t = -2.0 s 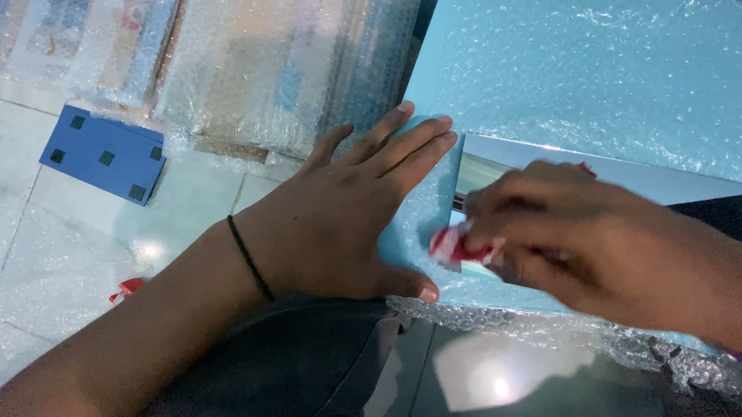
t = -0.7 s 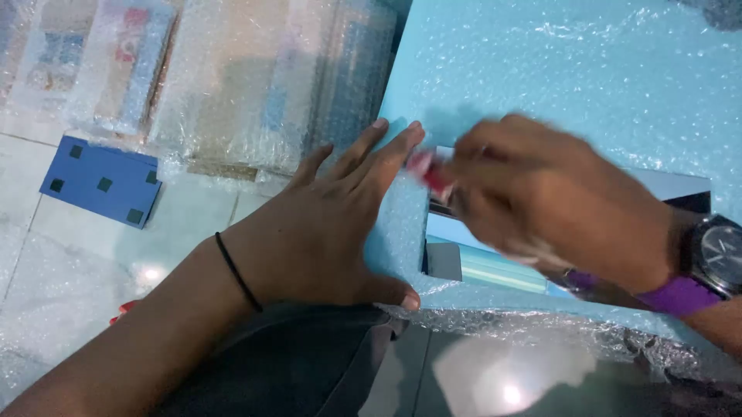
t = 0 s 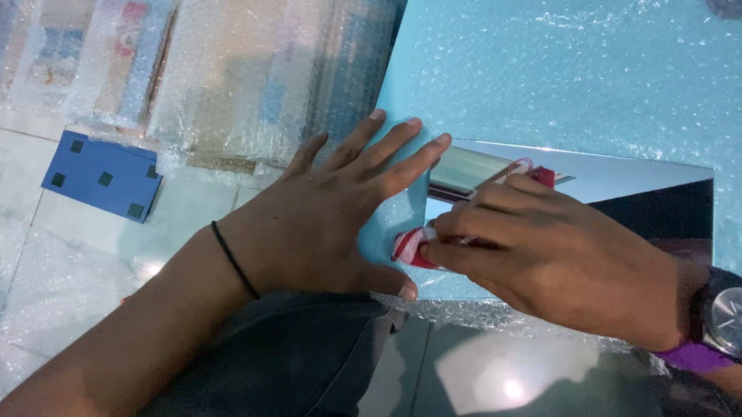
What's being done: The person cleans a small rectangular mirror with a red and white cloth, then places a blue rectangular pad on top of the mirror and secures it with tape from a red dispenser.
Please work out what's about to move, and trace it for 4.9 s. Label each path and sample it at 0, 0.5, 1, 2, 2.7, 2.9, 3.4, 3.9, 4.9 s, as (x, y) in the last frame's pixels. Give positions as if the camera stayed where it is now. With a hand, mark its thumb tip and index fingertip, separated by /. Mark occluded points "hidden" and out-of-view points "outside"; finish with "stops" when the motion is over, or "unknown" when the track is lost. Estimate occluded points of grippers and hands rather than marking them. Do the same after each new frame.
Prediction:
red and white striped cloth: (415, 248) (475, 276) (613, 285) (580, 200) (510, 215) (485, 216) (497, 236) (460, 244) (466, 221)
left hand: (409, 304)/(439, 145) (409, 302)/(442, 142) (427, 297)/(435, 128) (477, 274)/(543, 222) (397, 165)/(442, 124) (406, 160)/(457, 113) (427, 108)/(452, 87) (463, 95)/(486, 37) (472, 84)/(494, 32)
right hand: (472, 273)/(429, 255) (543, 300)/(494, 281) (701, 325)/(644, 297) (583, 284)/(541, 241) (503, 253)/(480, 195) (476, 258)/(451, 218) (512, 274)/(451, 252) (490, 282)/(424, 255) (483, 258)/(436, 229)

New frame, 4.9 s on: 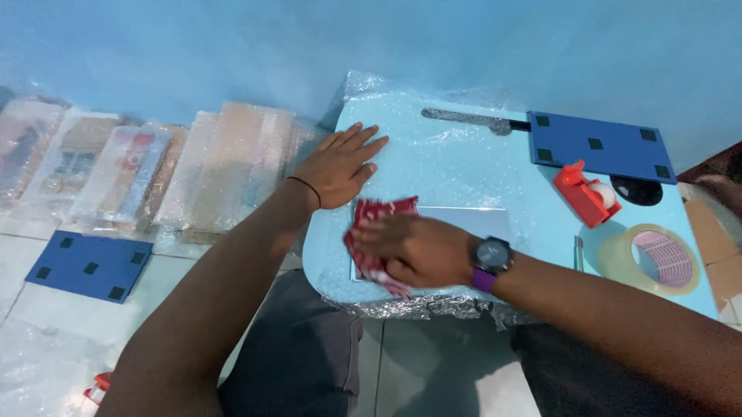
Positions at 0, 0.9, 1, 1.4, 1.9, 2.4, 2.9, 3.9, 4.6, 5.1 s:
red and white striped cloth: (374, 235) (428, 234) (438, 236) (387, 208) (397, 206) (400, 206) (485, 218) (403, 216) (387, 234) (434, 222)
left hand: (373, 164)/(383, 139) (371, 165)/(382, 141) (372, 165)/(382, 141) (368, 164)/(378, 140) (366, 162)/(376, 138) (364, 161)/(375, 138) (364, 161)/(377, 137) (437, 160)/(441, 127) (426, 149)/(426, 110) (413, 145)/(410, 110)
right hand: (387, 257)/(358, 245) (444, 252)/(410, 241) (455, 254)/(422, 243) (399, 229)/(371, 216) (406, 228)/(380, 213) (406, 229)/(381, 212) (496, 233)/(472, 219) (411, 245)/(384, 230) (397, 260)/(371, 250) (439, 254)/(415, 239)

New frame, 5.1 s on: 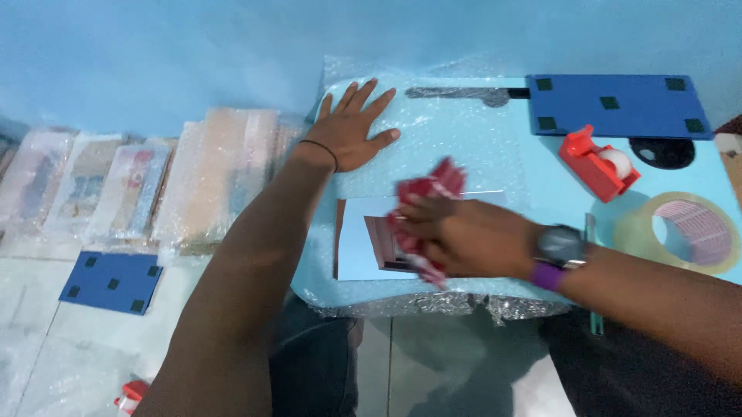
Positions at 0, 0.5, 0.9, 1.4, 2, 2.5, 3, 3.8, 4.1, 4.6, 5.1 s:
red and white striped cloth: (422, 214) (434, 233) (370, 250) (385, 231) (397, 219) (445, 205) (481, 239) (482, 220) (513, 212) (525, 208) (540, 231)
left hand: (397, 130)/(392, 92) (395, 130)/(390, 93) (395, 131)/(392, 94) (391, 132)/(388, 93) (389, 133)/(384, 92) (386, 132)/(383, 92) (388, 131)/(384, 92) (393, 125)/(389, 89) (412, 124)/(402, 79) (486, 155)/(485, 119) (481, 156)/(484, 117)
right hand: (429, 249)/(404, 235) (442, 265)/(423, 258) (379, 279)/(353, 273) (393, 261)/(369, 248) (402, 252)/(394, 244) (455, 238)/(437, 229) (501, 258)/(472, 261) (487, 234)/(460, 228) (528, 194)/(505, 187) (529, 220)/(505, 198) (542, 250)/(530, 237)

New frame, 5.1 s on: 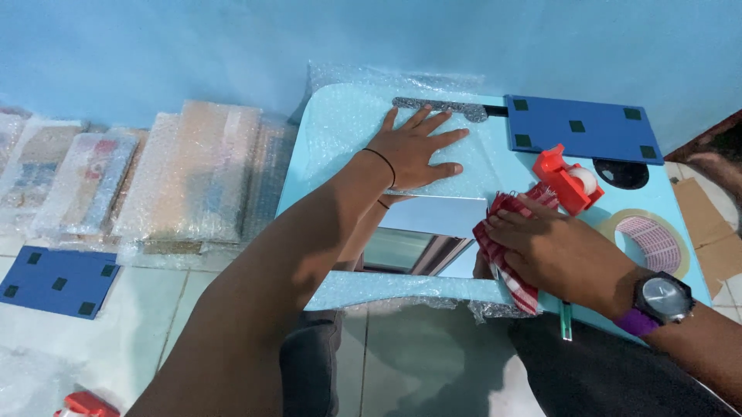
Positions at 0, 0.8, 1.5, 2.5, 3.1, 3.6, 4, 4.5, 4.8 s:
red and white striped cloth: (510, 241) (488, 229) (495, 278) (473, 226) (512, 208) (516, 203) (526, 192) stops
left hand: (459, 169)/(463, 133) (436, 155)/(439, 111) (380, 138)/(383, 94) (347, 143)/(346, 105) (366, 160)/(375, 107) (330, 193)/(338, 157) (300, 158)/(324, 130) (312, 177)/(335, 152) (312, 177)/(336, 153)
right hand: (512, 258)/(501, 246) (496, 264)/(467, 247) (492, 267)/(487, 263) (488, 229)/(470, 213) (528, 233)/(521, 211) (528, 231)/(511, 213) (420, 258)/(403, 199) (411, 268)/(391, 218) (418, 267)/(394, 212)

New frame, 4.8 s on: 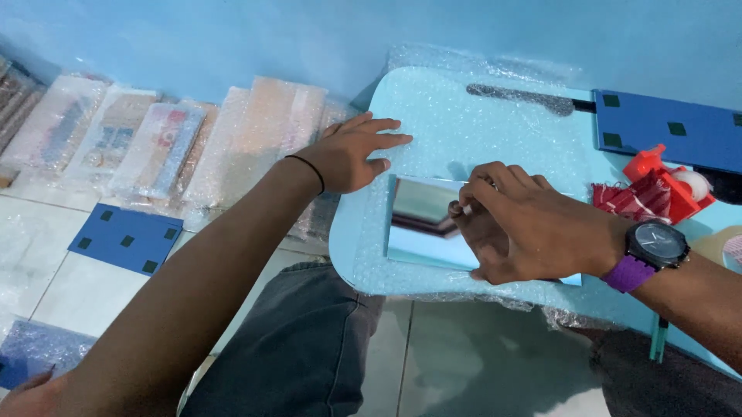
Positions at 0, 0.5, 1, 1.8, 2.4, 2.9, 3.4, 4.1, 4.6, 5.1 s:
red and white striped cloth: (633, 200) (633, 200) (633, 200) (633, 200) (633, 200) (650, 252) (656, 252) (650, 229) stops
rectangular mirror with blue back: (481, 229) (498, 222) (458, 236) (457, 237) (459, 235) (468, 235) (462, 240) stops
clear bubble wrap sheet: (485, 162) (485, 162) (485, 162) (485, 162) (485, 162) (485, 162) (485, 162) (472, 168) (476, 169) (461, 159)
left hand: (381, 163)/(406, 140) (383, 162)/(405, 141) (380, 162)/(407, 140) (380, 157)/(407, 137) (383, 156)/(412, 130) (475, 236)/(492, 198) (483, 219)/(510, 176) (536, 122)/(568, 120) (522, 81)/(524, 84) (482, 60)/(482, 64)
right hand: (487, 269)/(467, 208) (511, 265)/(493, 188) (468, 272)/(447, 207) (463, 276)/(446, 209) (468, 268)/(454, 213) (603, 209)/(589, 184) (635, 213)/(629, 196) (598, 311)/(607, 293) (570, 306)/(565, 273) (525, 308)/(510, 284)

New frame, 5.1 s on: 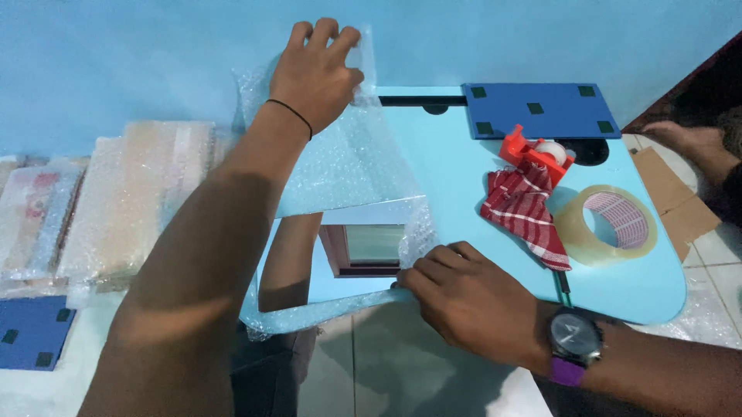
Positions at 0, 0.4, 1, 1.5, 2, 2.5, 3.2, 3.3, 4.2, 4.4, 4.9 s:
rectangular mirror with blue back: (345, 253) (345, 253) (343, 252) (348, 272) (344, 271) (353, 270) (354, 269) (354, 271) (355, 241) (351, 223) (337, 232)
clear bubble wrap sheet: (342, 174) (346, 177) (344, 194) stops
left hand: (344, 74)/(345, 78) (408, 30)/(405, 20) (298, 372)/(335, 263) (275, 340)/(303, 309) (258, 318)/(263, 277) (325, 316)/(318, 219) (325, 321)/(311, 254) (326, 327)/(315, 245) (320, 269)/(318, 213) (302, 219)/(325, 239) (275, 178)/(343, 208)
right hand: (426, 303)/(408, 284) (513, 271)/(508, 241) (441, 328)/(403, 272) (444, 329)/(412, 293) (457, 289)/(443, 262) (421, 300)/(394, 229) (426, 303)/(392, 225) (427, 302)/(394, 226) (465, 196)/(448, 163) (454, 237)/(463, 147) (393, 277)/(346, 198)

